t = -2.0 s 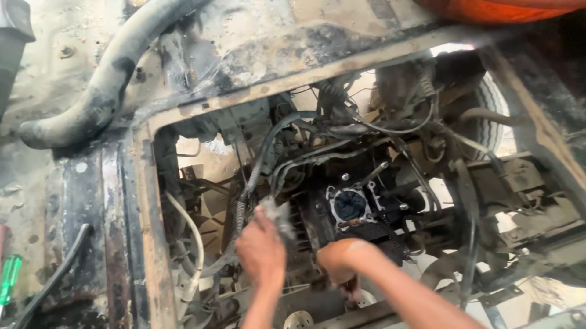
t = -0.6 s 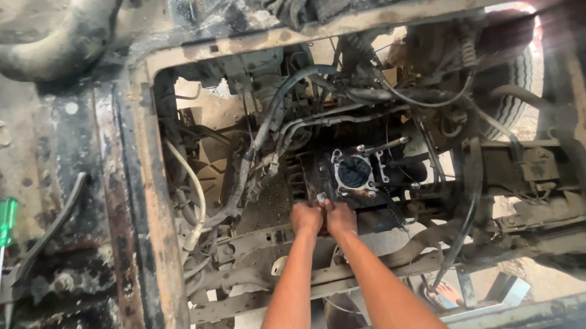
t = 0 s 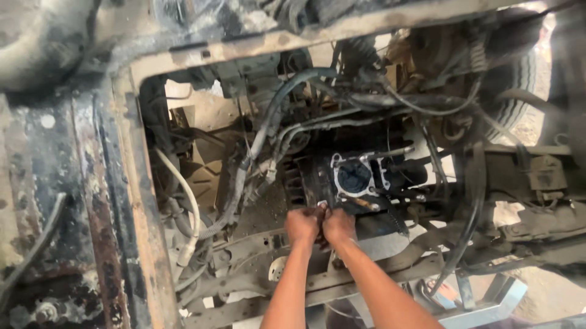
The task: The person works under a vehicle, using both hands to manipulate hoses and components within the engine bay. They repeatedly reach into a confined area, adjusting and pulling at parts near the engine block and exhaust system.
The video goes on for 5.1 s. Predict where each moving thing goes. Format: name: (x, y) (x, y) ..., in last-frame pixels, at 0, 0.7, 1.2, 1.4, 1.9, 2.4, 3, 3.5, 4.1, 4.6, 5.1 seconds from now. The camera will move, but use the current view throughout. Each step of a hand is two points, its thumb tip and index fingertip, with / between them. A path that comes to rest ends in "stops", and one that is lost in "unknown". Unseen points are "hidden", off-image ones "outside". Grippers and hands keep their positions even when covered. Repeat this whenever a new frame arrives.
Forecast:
small dark metal engine part: (322, 218) (318, 218) (323, 224) (324, 223) (350, 231) (356, 214) (348, 212) (353, 210) (356, 210) (341, 211) (327, 215)
left hand: (318, 209)/(313, 210) (314, 203)/(303, 210) (313, 207)/(309, 207) (314, 209)/(308, 211) (295, 194)/(288, 200) (283, 184)/(271, 184) (288, 224)/(286, 214) (285, 219)/(286, 212) (285, 216)/(283, 210) (284, 217)/(282, 211) (318, 218)/(323, 209)
right hand: (323, 205)/(328, 217) (317, 202)/(316, 217) (323, 201)/(325, 213) (323, 203)/(328, 217) (352, 227)/(353, 226) (358, 211)/(359, 208) (352, 203)/(348, 201) (362, 203)/(360, 200) (358, 201)/(363, 200) (345, 208)/(347, 202) (332, 217)/(331, 210)

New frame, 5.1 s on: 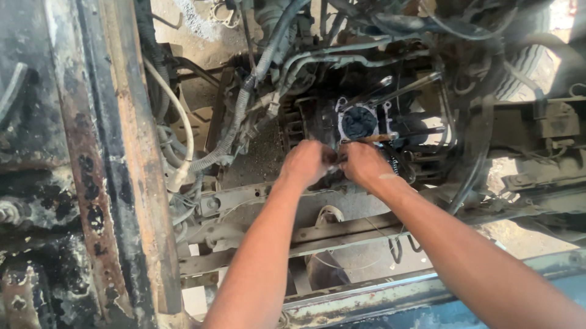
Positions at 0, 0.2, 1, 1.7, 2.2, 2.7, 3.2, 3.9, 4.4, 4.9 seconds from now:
small dark metal engine part: (338, 163) (337, 166) (333, 160) (331, 158) (324, 153) (332, 166) (334, 170) (334, 165) (334, 165) (336, 169)
left hand: (328, 164)/(334, 156) (331, 164)/(330, 158) (322, 155)/(324, 153) (320, 159)/(325, 151) (317, 157)/(319, 149) (324, 169)/(325, 161) (320, 178)/(322, 173) (322, 174)/(322, 168) (323, 172)/(322, 165) (325, 169)/(323, 166)
right hand: (343, 165)/(341, 159) (339, 163)/(340, 156) (341, 152)/(336, 144) (342, 152)/(336, 146) (338, 151)/(330, 142) (342, 160)/(340, 158) (339, 169)/(335, 164) (341, 159)/(340, 158) (339, 160)/(337, 159) (339, 165)/(341, 162)

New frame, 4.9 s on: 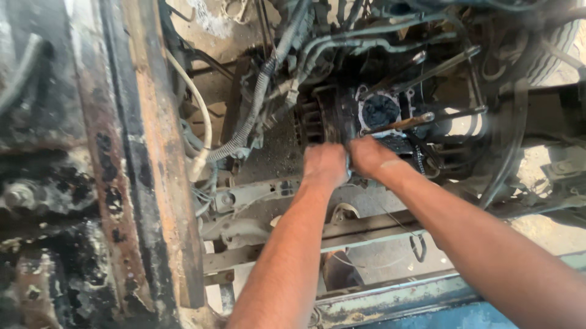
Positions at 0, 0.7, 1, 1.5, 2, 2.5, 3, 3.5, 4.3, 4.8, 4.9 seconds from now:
small dark metal engine part: (351, 164) (375, 174) (374, 166) (368, 165) (365, 166) (364, 166) (356, 175) (366, 169) (370, 163) (364, 164) (365, 165)
left hand: (339, 163)/(337, 161) (314, 157)/(312, 149) (321, 158)/(314, 150) (324, 156)/(319, 149) (325, 142)/(321, 134) (327, 133)/(324, 129) (323, 121)/(322, 119) (319, 124)/(317, 121) (320, 159)/(317, 154) (324, 153)/(322, 148) (325, 152)/(323, 148)
right hand: (353, 160)/(355, 156) (381, 168)/(380, 176) (384, 164)/(378, 169) (376, 163)/(371, 166) (369, 166)/(366, 168) (368, 165)/(367, 169) (354, 176)/(356, 181) (372, 170)/(374, 179) (372, 160)/(376, 157) (364, 170)/(365, 162) (363, 171)/(368, 165)

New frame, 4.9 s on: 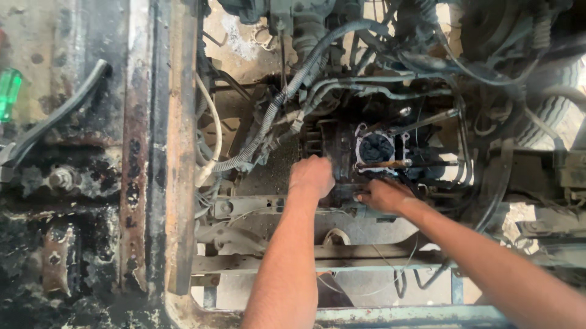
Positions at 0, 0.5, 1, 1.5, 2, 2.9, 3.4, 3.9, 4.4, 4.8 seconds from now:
small dark metal engine part: (361, 193) (364, 198) (359, 199) (357, 201) (354, 199) (352, 191) (353, 189) (353, 192) (355, 184) (349, 182)
left hand: (324, 176)/(323, 171) (324, 175)/(322, 170) (323, 176)/(319, 170) (324, 176)/(321, 170) (325, 173)/(321, 168) (324, 172)/(320, 167) (321, 172)/(318, 166) (314, 160)/(310, 155) (315, 144)/(304, 140) (333, 129)/(324, 128)
right hand: (357, 198)/(364, 194) (362, 208)/(368, 205) (356, 213)/(355, 210) (357, 212)/(359, 214) (351, 214)/(359, 215) (352, 193)/(354, 194) (358, 191)/(354, 188) (362, 193)/(356, 189) (358, 189)/(357, 185) (355, 186)/(359, 180)

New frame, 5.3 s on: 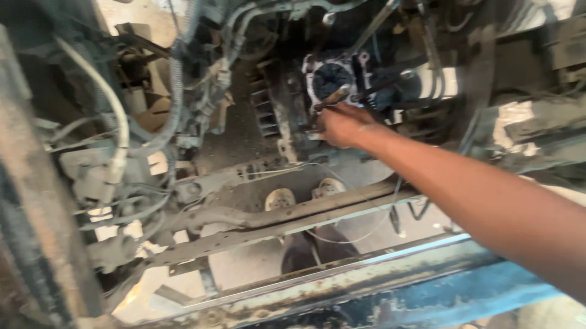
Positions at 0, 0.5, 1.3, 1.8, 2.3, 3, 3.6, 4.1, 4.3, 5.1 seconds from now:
small dark metal engine part: (319, 133) (317, 135) (322, 145) (319, 147) (327, 143) (318, 147) (317, 144) (319, 140) (313, 137) (309, 133)
left hand: (251, 84)/(247, 85) (250, 100)/(252, 100) (279, 155)/(276, 143) (273, 146)/(270, 138) (273, 143)/(270, 136) (276, 143)/(270, 133) (286, 144)/(285, 136) (315, 151)/(310, 142) (309, 143)/(305, 134) (301, 141)/(303, 130)
right hand: (322, 139)/(324, 129) (318, 142)/(315, 129) (323, 149)/(332, 148) (318, 154)/(325, 149) (326, 149)/(330, 143) (322, 151)/(328, 147) (327, 147)/(324, 139) (328, 142)/(327, 128) (320, 144)/(315, 131) (316, 140)/(314, 126)

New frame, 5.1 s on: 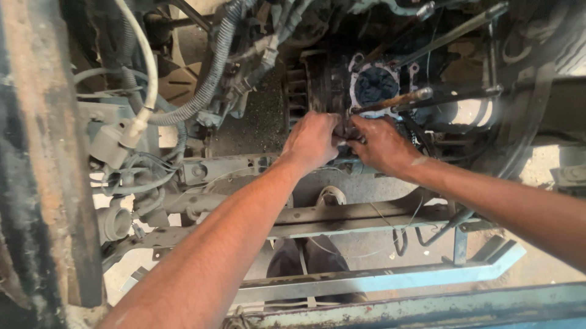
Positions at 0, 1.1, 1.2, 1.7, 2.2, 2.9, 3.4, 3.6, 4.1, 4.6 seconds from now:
right hand: (350, 144)/(350, 129) (351, 145)/(345, 127) (351, 147)/(346, 128) (351, 148)/(343, 128) (350, 149)/(343, 132) (356, 139)/(342, 118) (354, 145)/(345, 125) (358, 142)/(345, 121) (356, 143)/(346, 123) (352, 144)/(343, 126)

